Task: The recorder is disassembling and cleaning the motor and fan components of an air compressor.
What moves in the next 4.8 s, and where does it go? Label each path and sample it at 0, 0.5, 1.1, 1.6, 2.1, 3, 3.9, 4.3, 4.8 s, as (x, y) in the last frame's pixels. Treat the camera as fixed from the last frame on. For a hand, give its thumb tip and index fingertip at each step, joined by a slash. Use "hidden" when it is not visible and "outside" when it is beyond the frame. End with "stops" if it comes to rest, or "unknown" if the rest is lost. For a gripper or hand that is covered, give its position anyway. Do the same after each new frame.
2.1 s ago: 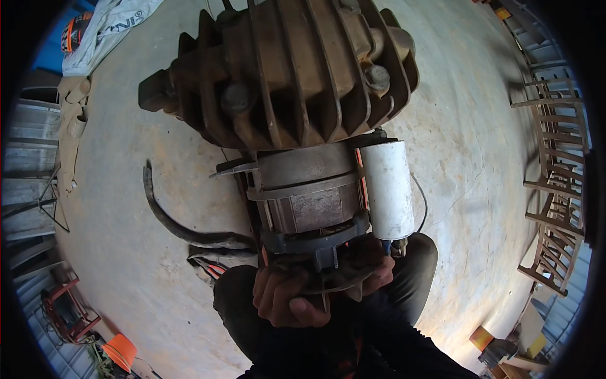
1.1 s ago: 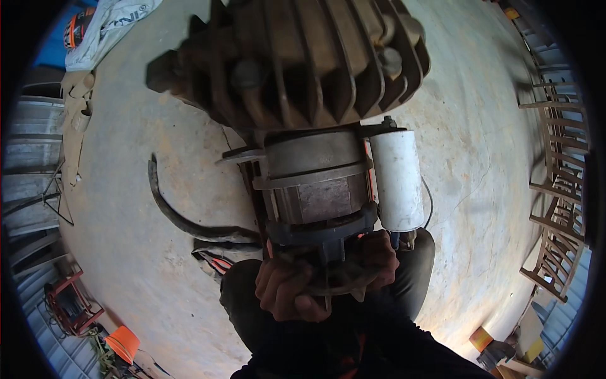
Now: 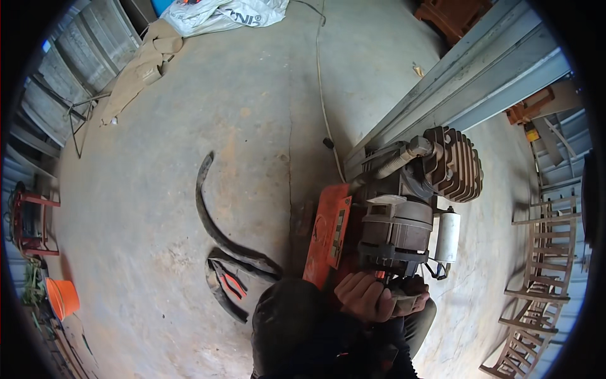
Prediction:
orange air compressor: (379, 232) (379, 232) (379, 232) (379, 232) (379, 232) (379, 232) (364, 246) (369, 243) (378, 209)
round off-white plastic fan: (401, 301) (406, 300) (405, 291) (393, 273) (399, 279) (269, 211) (254, 199) stops
left hand: (388, 288)/(379, 288) (390, 287)/(378, 293) (386, 281)/(375, 286) (379, 266)/(371, 272) (381, 261)/(377, 266) (219, 194)/(232, 204) (205, 211)/(194, 205) (206, 206)/(195, 199) (201, 208)/(190, 204)
right hand: (429, 301)/(418, 295) (410, 289)/(407, 283) (423, 281)/(406, 275) (412, 271)/(408, 268) outside/(362, 373) (368, 373)/(387, 360) (358, 364)/(380, 355) (339, 343)/(364, 356) (266, 160)/(275, 168)

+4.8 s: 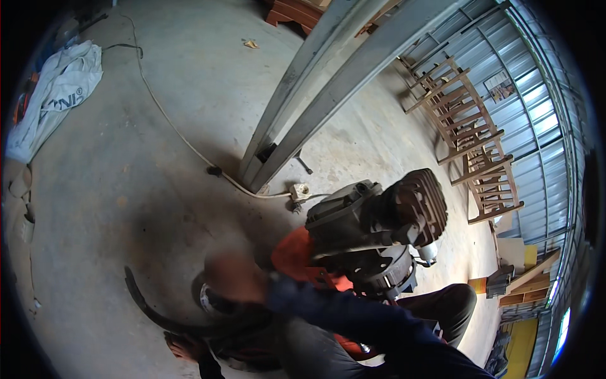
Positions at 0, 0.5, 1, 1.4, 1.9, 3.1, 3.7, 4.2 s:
small black cylindrical cap: (214, 171) (226, 168) (181, 171) (185, 184) (361, 160) (371, 163) (353, 193) (437, 118)
right hand: (208, 275)/(220, 272) (227, 174)/(229, 162) (169, 184)/(160, 165) (170, 206)/(149, 173) (375, 169)/(367, 144) (378, 166)/(365, 161) (362, 198)/(363, 185) (452, 119)/(439, 108)

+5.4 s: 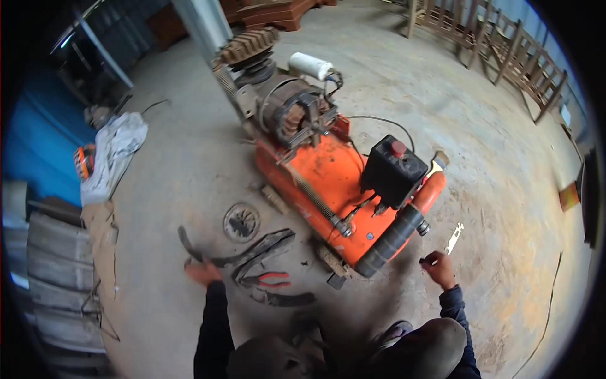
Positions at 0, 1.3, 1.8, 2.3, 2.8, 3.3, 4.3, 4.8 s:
orange air compressor: (327, 171) (421, 216) (394, 201) (379, 197) (404, 195) (391, 168) (369, 170) (352, 172)
small black cylindrical cap: (424, 262) (438, 283) (408, 272) stops
left hand: (210, 253)/(196, 255) (460, 195)/(451, 168) (353, 189)/(350, 151) (347, 174)/(338, 141) (376, 150)/(364, 129) (478, 169)/(456, 145) (253, 99)/(287, 99) (238, 154)/(268, 144)
right hand: (429, 262)/(432, 258) (412, 277)/(412, 277) (435, 274)/(435, 274) (355, 267)/(397, 228) (382, 257)/(421, 211) (454, 252)/(474, 238) (475, 311)/(475, 302) (469, 305)/(467, 303)

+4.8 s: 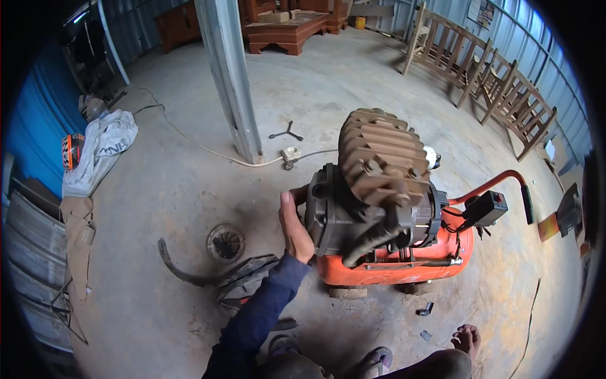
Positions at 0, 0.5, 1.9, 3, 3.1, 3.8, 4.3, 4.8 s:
orange air compressor: (393, 223) (392, 246) (389, 238) stops
small black cylindrical cap: (422, 312) (422, 312) (422, 312) (422, 312) (422, 312) (426, 303) (385, 314) (284, 276)
left hand: (283, 194)/(308, 184) (296, 252)/(323, 223) (317, 251)/(323, 241) (250, 248)/(246, 228) (258, 266)/(253, 247) (289, 313)/(289, 302) (345, 332)/(357, 308) (288, 280)/(284, 254)
right hand: (468, 330)/(466, 328) (445, 334)/(451, 327) (435, 333)/(439, 326) (466, 314)/(450, 314) (452, 308)/(445, 309) (417, 310)/(418, 298) (379, 325)/(371, 305) (345, 328)/(347, 301)

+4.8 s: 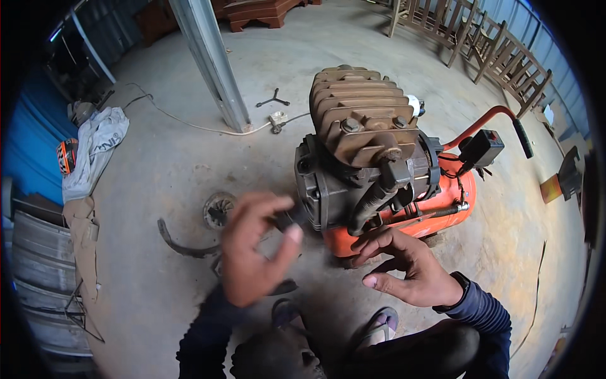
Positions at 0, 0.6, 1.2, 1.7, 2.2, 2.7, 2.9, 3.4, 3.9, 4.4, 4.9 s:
orange air compressor: (393, 180) (393, 180) (393, 180) (393, 180) (385, 178) (346, 156) (340, 164) (359, 163) (357, 155) (347, 148) (341, 146)
small black cylindrical cap: (292, 218) (292, 156) (242, 210) (294, 266) (294, 266) (294, 266) (294, 266) (294, 266) hidden hidden hidden
left hand: (295, 234)/(288, 203) (284, 165)/(286, 142) (250, 214)/(248, 205) (354, 269)/(326, 236) (353, 255)/(313, 227) (306, 215)/(282, 184) (282, 200)/(267, 182) (274, 178)/(264, 165) (273, 170)/(267, 158) (267, 148)/(262, 144) (278, 147)/(272, 143)
right hand: (364, 284)/(362, 253) (365, 289)/(359, 261) (481, 264)/(469, 237) (493, 189)/(484, 189) (481, 194)/(473, 199) (463, 222)/(462, 226) (445, 247)/(450, 233) (459, 212)/(453, 172) (460, 237)/(452, 203) (424, 243)/(437, 194) (428, 246)/(435, 203)

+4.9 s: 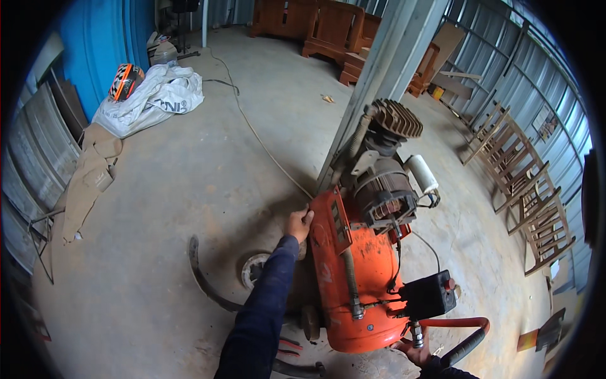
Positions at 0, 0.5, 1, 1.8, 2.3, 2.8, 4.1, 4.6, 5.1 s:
orange air compressor: (365, 237) (366, 236) (367, 237) (368, 259) stops
round off-white plastic fan: (253, 270) (253, 270) (253, 270) (253, 270) (279, 269) hidden (527, 227) (532, 235) (539, 199)
dark gray sandpaper strip: hidden hidden hidden hidden (268, 271) (303, 275) (509, 221) (510, 224) (492, 203)
left hand: (313, 211)/(309, 205) (340, 257)/(342, 253) (339, 273)/(332, 243) (247, 280)/(236, 279) (267, 272)/(250, 272) (281, 282)/(277, 275) (502, 215)/(496, 212) (486, 222)/(479, 214) (455, 202)/(448, 194)
right hand: (393, 348)/(416, 316) (389, 349)/(406, 329) (381, 348)/(397, 329) (412, 356)/(419, 338) (495, 354)/(494, 345) (495, 245)/(491, 239) (496, 223)/(493, 223) (485, 220)/(484, 215) (456, 210)/(458, 202)

